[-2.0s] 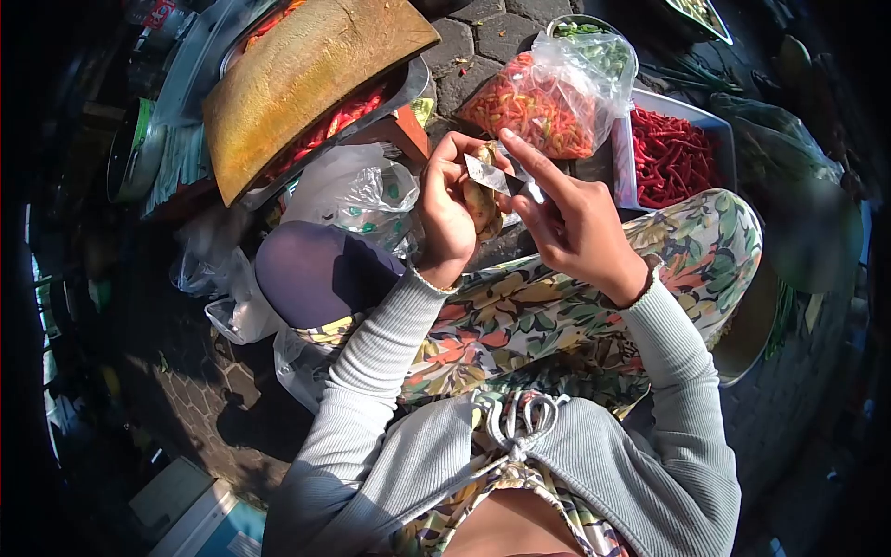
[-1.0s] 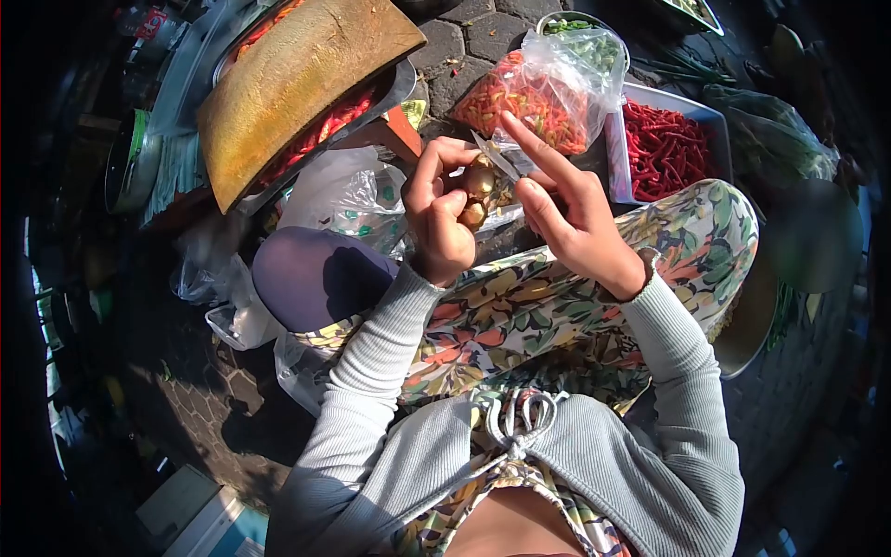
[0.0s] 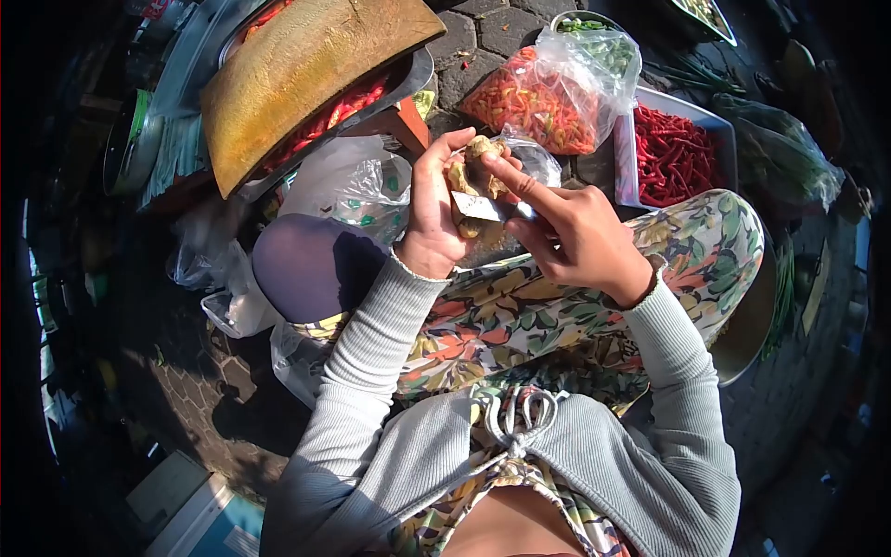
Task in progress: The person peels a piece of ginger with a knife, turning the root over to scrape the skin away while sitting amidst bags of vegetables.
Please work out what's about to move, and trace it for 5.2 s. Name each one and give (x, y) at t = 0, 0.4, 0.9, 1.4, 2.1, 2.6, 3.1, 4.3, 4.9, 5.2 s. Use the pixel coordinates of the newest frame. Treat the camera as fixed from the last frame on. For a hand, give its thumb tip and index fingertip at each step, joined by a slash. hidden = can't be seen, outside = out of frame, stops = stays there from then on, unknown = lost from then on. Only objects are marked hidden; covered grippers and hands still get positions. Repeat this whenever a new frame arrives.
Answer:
ginger root: (473, 178) (477, 210) (476, 211) (474, 218) (481, 214) (477, 219) (478, 219) (486, 211) (485, 187) (474, 168)
small knife with red handle: (507, 213) (506, 202) (508, 198) (502, 205) (508, 188) (505, 205) (500, 199) (512, 193) (557, 151) (545, 139)
left hand: (465, 134)/(501, 147) (473, 135)/(493, 147) (472, 140)/(493, 149) (465, 149)/(488, 154) (475, 151)/(497, 158) (467, 146)/(487, 154) (475, 154)/(498, 159) (438, 126)/(498, 176) (424, 117)/(494, 144) (432, 123)/(476, 128)
right hand: (522, 226)/(494, 154) (515, 222)/(502, 148) (513, 219)/(497, 154) (513, 226)/(491, 153) (520, 215)/(494, 156) (515, 225)/(495, 152) (516, 222)/(489, 162) (522, 214)/(501, 154) (562, 153)/(530, 137) (554, 164)/(546, 109)

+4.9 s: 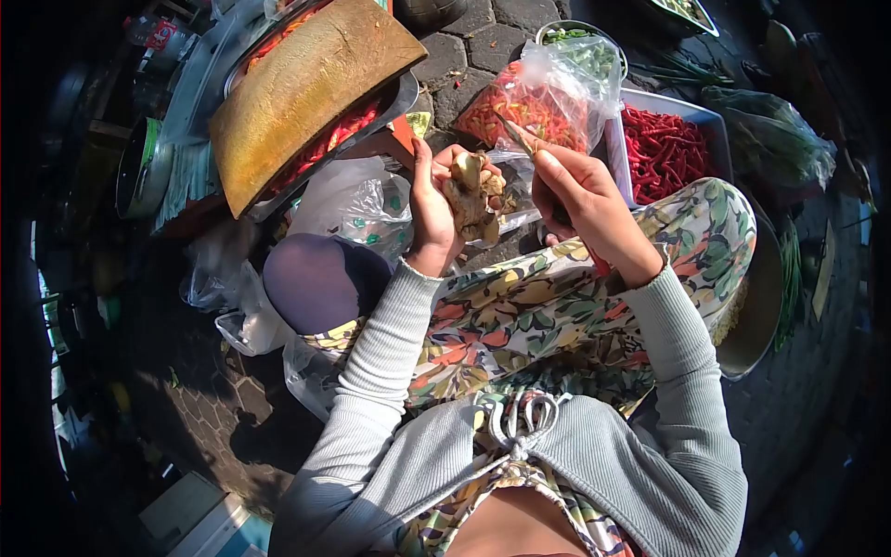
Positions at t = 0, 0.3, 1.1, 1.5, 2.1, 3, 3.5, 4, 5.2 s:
ginger root: (472, 195) (464, 180) (458, 181) (462, 189) (452, 194) (456, 196) (459, 194) (463, 205) (471, 207)
small knife with red handle: (533, 155) (523, 145) (506, 181) (500, 196) (493, 199) (504, 183) (514, 192) stops
left hand: (412, 135)/(478, 155) (423, 141)/(463, 143) (424, 138)/(457, 133) (444, 143)/(471, 146) (440, 146)/(464, 149) (442, 145)/(465, 148) (454, 142)/(473, 148) (459, 146)/(471, 161) (452, 158)/(476, 159)
right hand: (537, 156)/(508, 144) (534, 168)/(521, 117) (513, 201)/(503, 136) (518, 210)/(486, 159) (504, 214)/(477, 166) (517, 198)/(504, 136) (519, 203)/(506, 137) stops

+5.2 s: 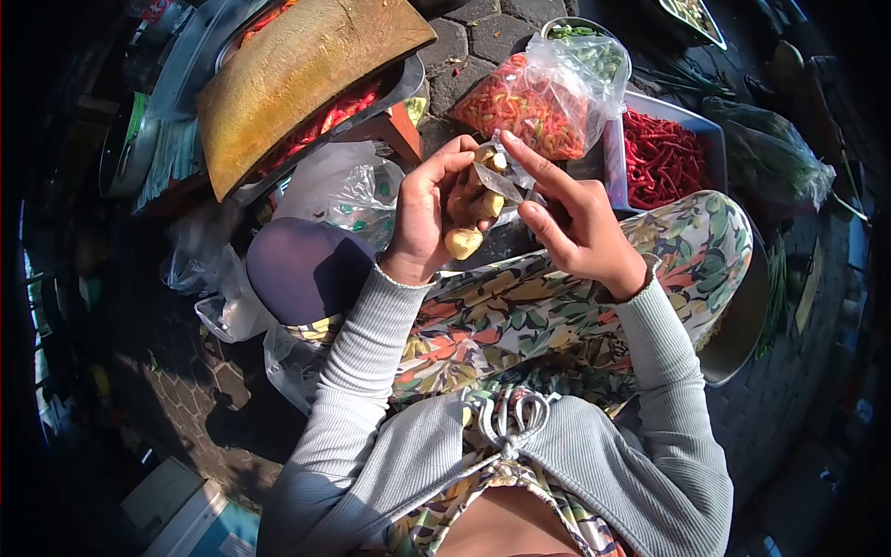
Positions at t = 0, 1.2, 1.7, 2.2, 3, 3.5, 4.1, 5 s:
ginger root: (473, 203) (484, 206) (476, 197) (471, 209) (477, 219) (472, 221) (469, 199) (445, 169)
small knife with red handle: (521, 196) (553, 154) (539, 157) (530, 207) (528, 200) (523, 214) (550, 159) (526, 170)
left hand: (457, 149)/(483, 153) (465, 156)/(487, 149) (461, 145)/(483, 144) (470, 154)/(490, 161) (484, 171)/(487, 178) (482, 168)/(479, 176) (462, 165)/(485, 155) (405, 136)/(460, 126)
right hand: (523, 209)/(513, 133) (545, 170)/(533, 118) (550, 195)/(528, 131) (536, 218)/(521, 141) (534, 215)/(514, 152) (536, 223)/(512, 153) (554, 181)/(541, 124) (519, 177)/(489, 152)

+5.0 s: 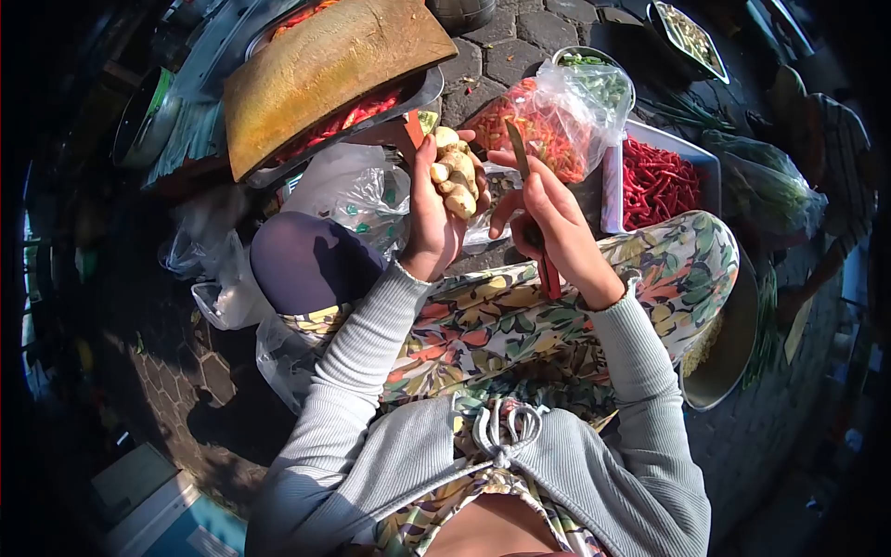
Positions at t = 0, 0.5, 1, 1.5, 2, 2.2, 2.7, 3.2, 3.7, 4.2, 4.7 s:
ginger root: (454, 171) (455, 182) (464, 176) (470, 181) (472, 182) (477, 184) (470, 199) (438, 169) (449, 174) (464, 185) (470, 200)
small knife with red handle: (526, 175) (474, 239) (476, 234) (475, 225) (476, 234) (478, 232) (498, 212) (511, 182) (513, 208) (492, 225) (492, 230)
left hand: (421, 137)/(471, 135) (432, 147)/(479, 160) (434, 149)/(481, 159) (448, 153)/(489, 166) (445, 149)/(493, 163) (448, 151)/(496, 164) (457, 150)/(509, 177) (414, 130)/(476, 135) (424, 143)/(474, 130) (460, 144)/(511, 143) (476, 161)/(515, 158)
right hand: (520, 180)/(495, 158) (489, 254)/(460, 188) (485, 250)/(457, 198) (486, 241)/(459, 192) (499, 250)/(465, 207) (499, 247)/(469, 207) (514, 229)/(492, 186) (525, 208)/(505, 158) (510, 221)/(508, 156) (504, 244)/(501, 160) (507, 247)/(509, 158)

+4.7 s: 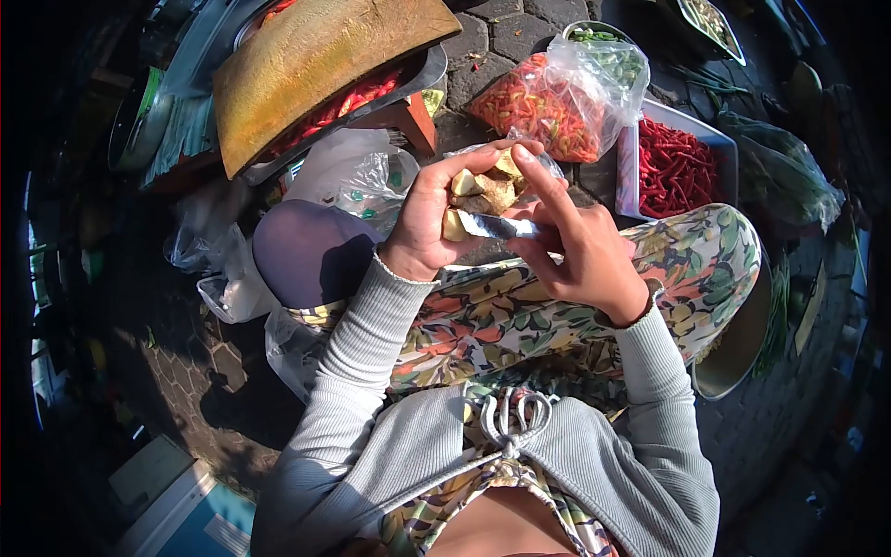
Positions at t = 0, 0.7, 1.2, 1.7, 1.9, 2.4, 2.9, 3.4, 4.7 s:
ginger root: (482, 194) (482, 200) (459, 175) (458, 175) (455, 173) (464, 175) (457, 174) (462, 184) (466, 190)
small knife with red handle: (507, 228) (527, 223) (519, 218) (507, 222) (506, 220) (515, 213) (541, 197) (512, 220) (503, 212)
left hand: (488, 151)/(532, 146) (486, 158)/(527, 160) (462, 136)/(511, 127) (438, 138)/(481, 107) (432, 134)/(474, 106) (458, 134)/(505, 121) (430, 130)/(485, 111) (453, 131)/(502, 127) (450, 122)/(514, 133)
right hand: (523, 244)/(526, 148) (524, 239)/(526, 152) (529, 239)/(537, 140) (513, 241)/(532, 143) (512, 238)/(534, 142) (514, 232)/(539, 143) (543, 215)/(560, 130) (521, 235)/(498, 177) (516, 232)/(496, 183)

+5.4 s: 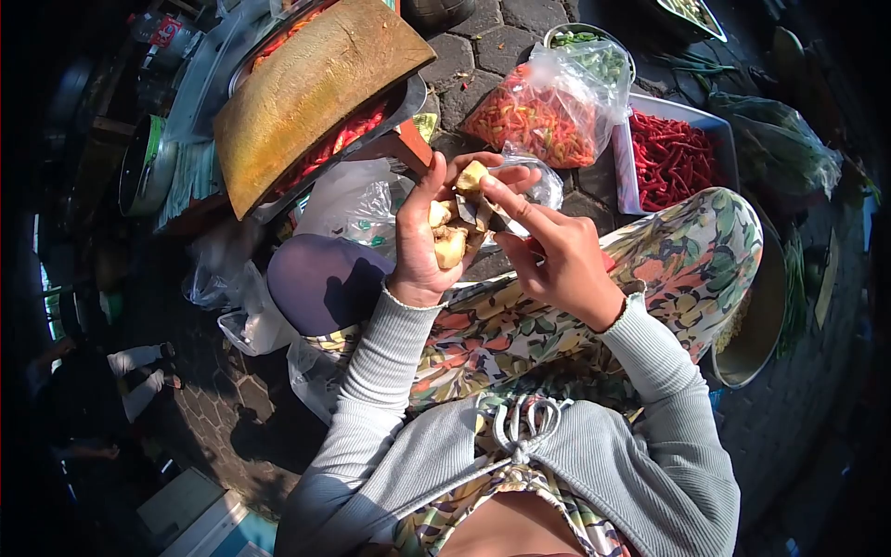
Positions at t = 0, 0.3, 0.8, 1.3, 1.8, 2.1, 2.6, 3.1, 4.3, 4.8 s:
ginger root: (455, 214) (460, 215) (463, 203) (457, 197) (442, 194) (434, 197) (441, 199) (444, 201) (470, 196) (488, 183)
small knife with red handle: (494, 226) (495, 219) (549, 169) (558, 184) (515, 189) (482, 212) (493, 211) (496, 202) (508, 182) (528, 167)
left hand: (429, 151)/(497, 155) (429, 152)/(498, 154) (439, 151)/(490, 144) (442, 166)/(467, 142) (427, 165)/(449, 140) (423, 169)/(455, 146) (430, 167)/(461, 142) (437, 166)/(468, 141) (452, 167)/(474, 135) (498, 197)/(488, 143)
right hand: (506, 244)/(486, 187) (508, 238)/(488, 182) (552, 179)/(526, 144) (536, 188)/(536, 133) (519, 198)/(491, 160) (503, 231)/(464, 146) (507, 231)/(477, 156) (509, 219)/(478, 160) (517, 203)/(499, 149) (530, 179)/(521, 139)

